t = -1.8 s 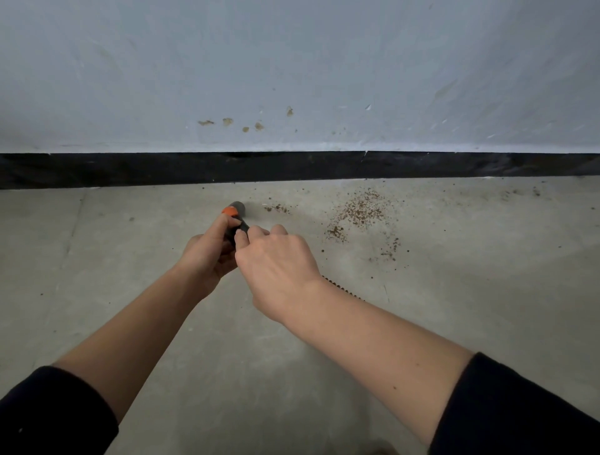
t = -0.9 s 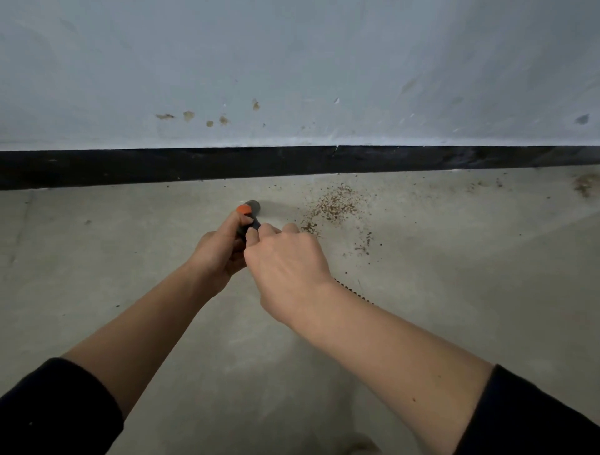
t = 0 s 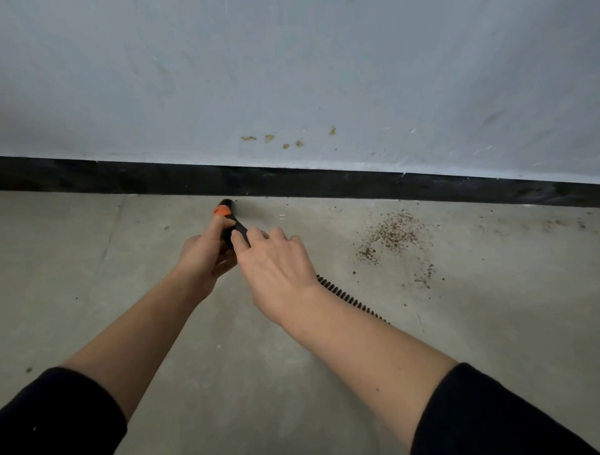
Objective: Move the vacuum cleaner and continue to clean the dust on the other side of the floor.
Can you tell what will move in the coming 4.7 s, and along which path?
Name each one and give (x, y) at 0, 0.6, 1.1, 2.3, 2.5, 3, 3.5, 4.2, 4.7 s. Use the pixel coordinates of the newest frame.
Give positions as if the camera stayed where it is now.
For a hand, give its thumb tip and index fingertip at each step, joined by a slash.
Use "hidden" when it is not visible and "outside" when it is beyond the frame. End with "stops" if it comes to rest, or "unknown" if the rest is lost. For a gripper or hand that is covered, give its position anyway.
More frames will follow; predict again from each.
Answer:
vacuum cleaner hose with black and orange nozzle handle: (235, 229) (273, 226) (315, 225) (363, 268) (364, 288) (397, 315) (419, 337) (498, 367) (500, 367)
left hand: (232, 219)/(235, 234) (270, 218)/(276, 230) (313, 217)/(318, 229) (359, 260)/(359, 274) (357, 279)/(359, 293) (394, 301)/(387, 310) (416, 326)/(406, 332) (499, 357)/(484, 361) (499, 353)/(486, 360)
right hand: (260, 267)/(242, 222) (294, 266)/(279, 217) (335, 269)/(325, 223) (389, 323)/(380, 265) (395, 342)/(383, 283) (442, 364)/(415, 302) (478, 405)/(441, 338) (565, 443)/(521, 369) (573, 447)/(524, 373)

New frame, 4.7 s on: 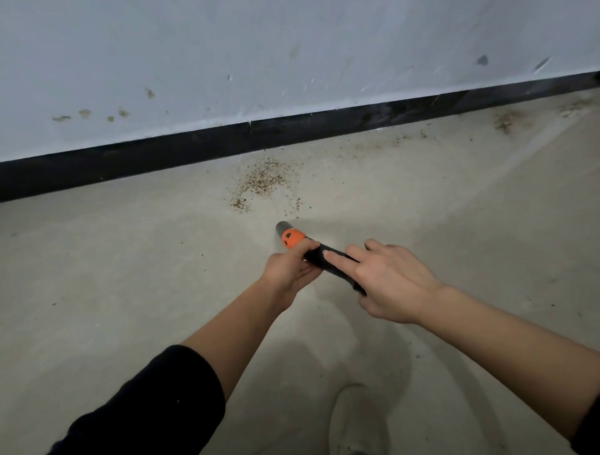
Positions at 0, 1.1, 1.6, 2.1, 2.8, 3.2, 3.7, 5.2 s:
vacuum cleaner hose with black and orange nozzle handle: (320, 254) (214, 264) (148, 293) (89, 320) (81, 267) (118, 234) (241, 228) (270, 207)
left hand: (318, 244)/(319, 254) (217, 254)/(220, 260) (147, 283)/(156, 289) (88, 310)/(97, 318) (85, 260)/(87, 267) (119, 227)/(123, 233) (240, 220)/(242, 230) (271, 201)/(272, 209)
right hand: (366, 290)/(330, 251) (250, 278)/(203, 250) (193, 299)/(132, 280) (143, 320)/(73, 311) (126, 280)/(69, 250) (158, 247)/(110, 211) (272, 248)/(237, 209) (298, 227)/(270, 192)

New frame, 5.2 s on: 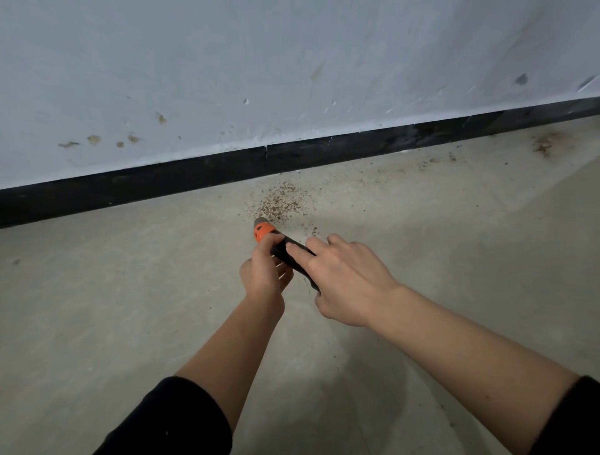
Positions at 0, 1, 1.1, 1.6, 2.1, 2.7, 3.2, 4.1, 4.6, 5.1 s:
vacuum cleaner hose with black and orange nozzle handle: (283, 248) (280, 239) (289, 241) (317, 256) (336, 275) (355, 265) (337, 245) (284, 232) (251, 220) (238, 209)
left hand: (285, 239)/(286, 247) (283, 231)/(286, 240) (292, 233)/(295, 241) (318, 247)/(321, 256) (335, 268)/(338, 277) (356, 257)/(357, 267) (339, 238)/(340, 247) (286, 225)/(287, 235) (254, 213)/(255, 222) (242, 202)/(243, 211)
right hand: (315, 274)/(284, 232) (308, 267)/(281, 224) (318, 267)/(290, 225) (349, 284)/(318, 237) (376, 306)/(340, 262) (390, 296)/(359, 251) (368, 273)/(338, 230) (311, 257)/(283, 212) (278, 245)/(252, 204) (263, 235)/(238, 192)

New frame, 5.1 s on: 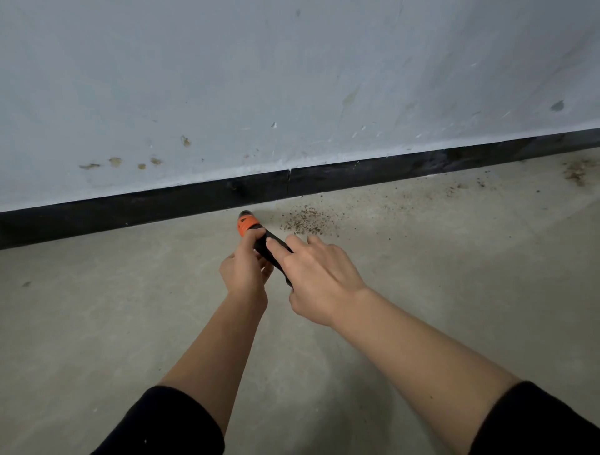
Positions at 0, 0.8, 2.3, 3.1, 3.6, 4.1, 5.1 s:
vacuum cleaner hose with black and orange nozzle handle: (263, 242) (332, 262) (378, 243) (326, 245) (336, 238) (350, 229) (246, 236)
left hand: (267, 233)/(267, 242) (333, 254)/(334, 264) (378, 235)/(373, 243) (326, 236)/(321, 242) (337, 230)/(333, 236) (351, 220)/(348, 230) (247, 228)/(248, 236)
right hand: (290, 272)/(266, 225) (359, 298)/(335, 247) (407, 273)/(385, 220) (356, 271)/(331, 221) (364, 266)/(341, 215) (377, 257)/(354, 207) (276, 263)/(245, 214)

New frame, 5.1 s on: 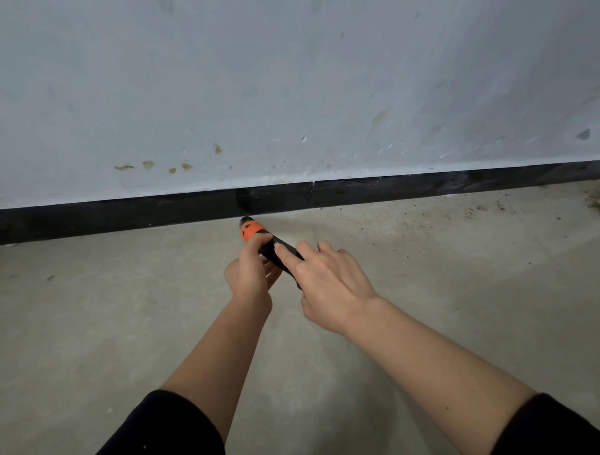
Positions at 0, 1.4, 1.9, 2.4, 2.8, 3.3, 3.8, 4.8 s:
vacuum cleaner hose with black and orange nozzle handle: (272, 247) (330, 241) (353, 237) (376, 235) (384, 256) (421, 280) (472, 302) (460, 341)
left hand: (273, 239)/(272, 247) (328, 231)/(327, 237) (351, 227)/(348, 237) (376, 226)/(371, 234) (382, 247)/(381, 253) (416, 270)/(413, 276) (467, 290)/(463, 298) (453, 326)/(451, 337)
right hand: (301, 276)/(275, 226) (354, 272)/(337, 221) (374, 268)/(362, 216) (396, 270)/(387, 219) (407, 294)/(398, 241) (451, 323)/(436, 267) (502, 349)/(493, 287) (500, 391)/(480, 325)

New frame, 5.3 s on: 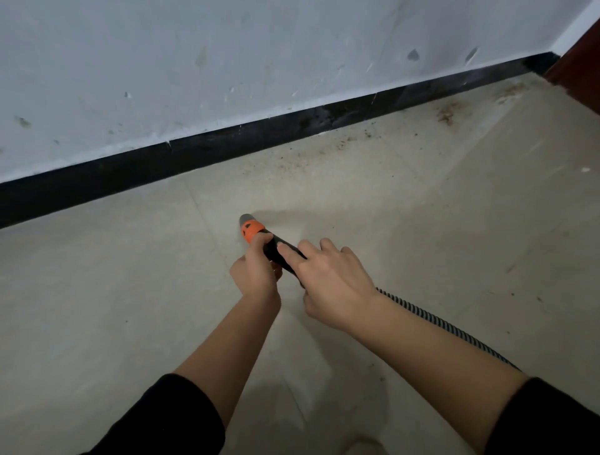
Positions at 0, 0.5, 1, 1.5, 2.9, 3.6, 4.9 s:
vacuum cleaner hose with black and orange nozzle handle: (275, 247) (317, 239) (354, 226) (390, 227) (254, 259) (308, 193) (300, 186)
left hand: (272, 238)/(274, 250) (314, 231)/(315, 238) (353, 215)/(350, 228) (389, 216)/(382, 230) (251, 249)/(254, 261) (307, 185)/(304, 198) (296, 177)/(291, 191)
right hand: (306, 275)/(278, 230) (340, 266)/(322, 223) (379, 256)/(362, 210) (412, 258)/(399, 212) (291, 282)/(251, 242) (332, 218)/(315, 180) (321, 209)/(307, 168)

